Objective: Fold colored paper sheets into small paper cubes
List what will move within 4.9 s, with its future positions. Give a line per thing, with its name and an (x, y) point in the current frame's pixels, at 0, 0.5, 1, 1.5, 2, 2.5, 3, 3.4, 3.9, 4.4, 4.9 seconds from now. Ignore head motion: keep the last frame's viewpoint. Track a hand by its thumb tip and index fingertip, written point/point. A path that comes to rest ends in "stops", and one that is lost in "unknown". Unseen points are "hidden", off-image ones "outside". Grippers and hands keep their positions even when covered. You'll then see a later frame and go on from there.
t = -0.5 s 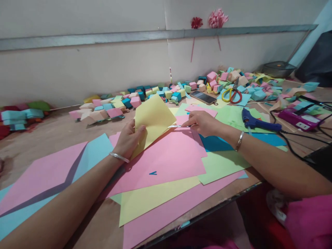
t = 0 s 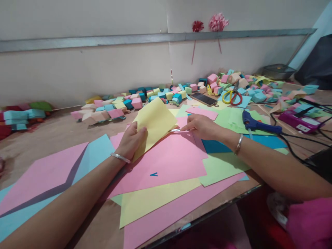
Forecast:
yellow creased paper sheet: (155, 122) (156, 125) (159, 127) (161, 130) (159, 130) (160, 130) (161, 129) (161, 129) (145, 109) (168, 121) (162, 127)
thin metal craft knife: (183, 130) (175, 140) (172, 141) (163, 149) (150, 157) (146, 161) (144, 154) (190, 117) hidden hidden hidden
left hand: (150, 128)/(150, 123) (157, 138)/(143, 115) (156, 139)/(161, 132) (156, 139)/(161, 132) (155, 140)/(161, 133) (155, 141)/(161, 133) (156, 140)/(160, 132) (162, 147)/(155, 125) (135, 121)/(138, 113) (162, 137)/(158, 131) (155, 131)/(153, 136)
right hand: (190, 129)/(180, 133) (180, 139)/(172, 143) (175, 140)/(171, 145) (170, 146)/(166, 151) (156, 156)/(154, 164) (154, 159)/(150, 166) (162, 150)/(151, 154) (192, 118)/(191, 120) (183, 121)/(179, 120) (177, 123)/(182, 122) (176, 129)/(178, 129)

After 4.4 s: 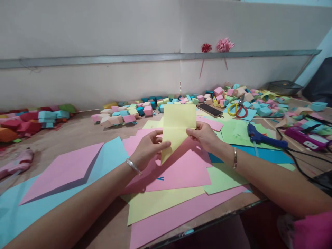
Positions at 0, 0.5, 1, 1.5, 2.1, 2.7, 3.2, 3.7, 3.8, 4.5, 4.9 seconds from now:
yellow creased paper sheet: (177, 128) (171, 133) (168, 135) (165, 142) (176, 153) (182, 166) (173, 142) (171, 132) (171, 133) (175, 137) (167, 136)
left hand: (171, 142)/(167, 136) (166, 137)/(163, 140) (161, 136)/(161, 132) unknown
right hand: (185, 131)/(189, 130) (183, 136)/(186, 136) (187, 133)/(187, 131) (192, 128)/(187, 129) (187, 135)/(182, 133) (177, 150)/(180, 153) (187, 135)/(189, 140) (183, 137)/(184, 140) (183, 136)/(182, 138) (181, 137)/(180, 132) (181, 135)/(182, 132)

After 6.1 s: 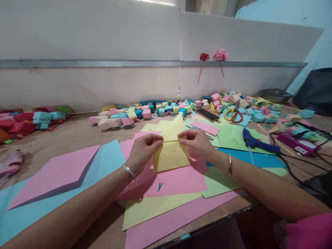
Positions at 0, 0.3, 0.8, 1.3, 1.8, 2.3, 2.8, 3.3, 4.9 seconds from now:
yellow creased paper sheet: (172, 145) (173, 143) (172, 143) (172, 141) (176, 143) (176, 138) (174, 157) (151, 157) (165, 176)
left hand: (165, 142)/(163, 141) (167, 142)/(163, 139) (167, 141)/(162, 137) (166, 139)/(160, 136) (167, 142)/(164, 140) (166, 142)/(163, 143) (166, 155)/(163, 153) (155, 123)/(157, 120) (154, 193)/(159, 175)
right hand: (179, 143)/(178, 137) (181, 138)/(180, 135) (180, 139)/(180, 134) (181, 137)/(179, 131) (183, 134)/(181, 132) (182, 138)/(181, 133) (184, 135)/(189, 137) (193, 153)/(188, 149) (186, 180)/(188, 184)

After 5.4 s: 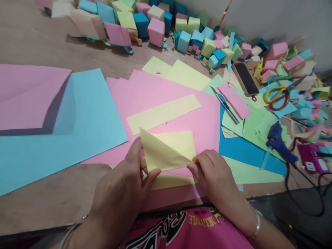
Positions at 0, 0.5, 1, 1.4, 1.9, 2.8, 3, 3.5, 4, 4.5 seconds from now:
yellow creased paper sheet: (168, 150) (169, 150) (170, 149) (171, 148) (173, 147) (178, 149) (177, 150) (178, 150) (180, 151) (183, 152)
left hand: (152, 161)/(145, 141) (149, 171)/(148, 178) (154, 183)/(171, 169) (170, 185)/(177, 168) (191, 190)/(176, 152) (167, 156)/(175, 135) (168, 157)/(175, 136) (170, 159)/(175, 136) (158, 152)/(178, 136) (172, 160)/(176, 156)
right hand: (191, 164)/(197, 170) (193, 162)/(197, 167) (183, 177)/(178, 174) (195, 174)/(188, 166) (194, 177)/(188, 166) (199, 180)/(188, 167) (187, 179)/(176, 167) (203, 176)/(195, 164) (202, 177)/(194, 164) (231, 120)/(229, 111)

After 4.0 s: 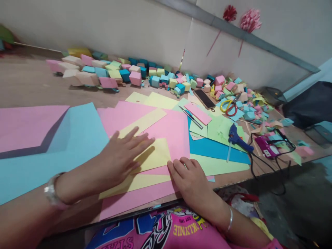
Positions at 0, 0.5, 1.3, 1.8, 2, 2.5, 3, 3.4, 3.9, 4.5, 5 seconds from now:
thin metal craft knife: (191, 118) (188, 115) (185, 161) (183, 160) (182, 160) (183, 162) (178, 163) (177, 165) (171, 167) (166, 169) (164, 170)
left hand: (136, 158)/(151, 143) (147, 162)/(151, 158) (145, 161)/(159, 156) (151, 165)/(167, 164) (153, 166)/(168, 161) (154, 166)/(169, 159) (153, 166)/(168, 160) (153, 165)/(169, 160) (153, 167)/(169, 160) (153, 169)/(166, 165) (140, 171)/(151, 166)
right hand: (176, 175)/(168, 164) (196, 127)/(194, 121) (207, 162)/(193, 158) (196, 164)/(186, 158) (189, 164)/(182, 159) (193, 166)/(185, 161) (189, 167)/(181, 163) (187, 169)/(181, 167) (181, 172)/(175, 169) (176, 175)/(169, 171) (176, 177)/(168, 172)

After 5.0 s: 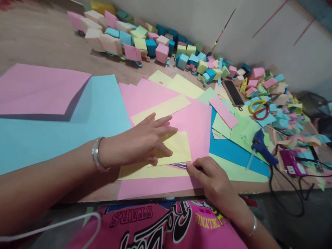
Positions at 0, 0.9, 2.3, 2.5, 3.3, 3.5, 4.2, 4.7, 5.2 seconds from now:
yellow creased paper sheet: (174, 148) (174, 148) hidden (125, 142) (160, 143) (162, 135) (154, 140) (159, 138) (156, 133)
thin metal craft knife: (186, 166) (155, 177) (240, 157) stops
small yellow paper rectangle: hidden hidden (168, 148) (202, 113) (221, 114) stops
right hand: (194, 174)/(186, 167) (169, 181)/(161, 175) (188, 143)/(186, 141) (217, 125)/(217, 118) (182, 119)/(177, 120) (184, 119)/(181, 124) (181, 139)/(179, 135) (186, 139)/(189, 139) (224, 129)/(221, 127)

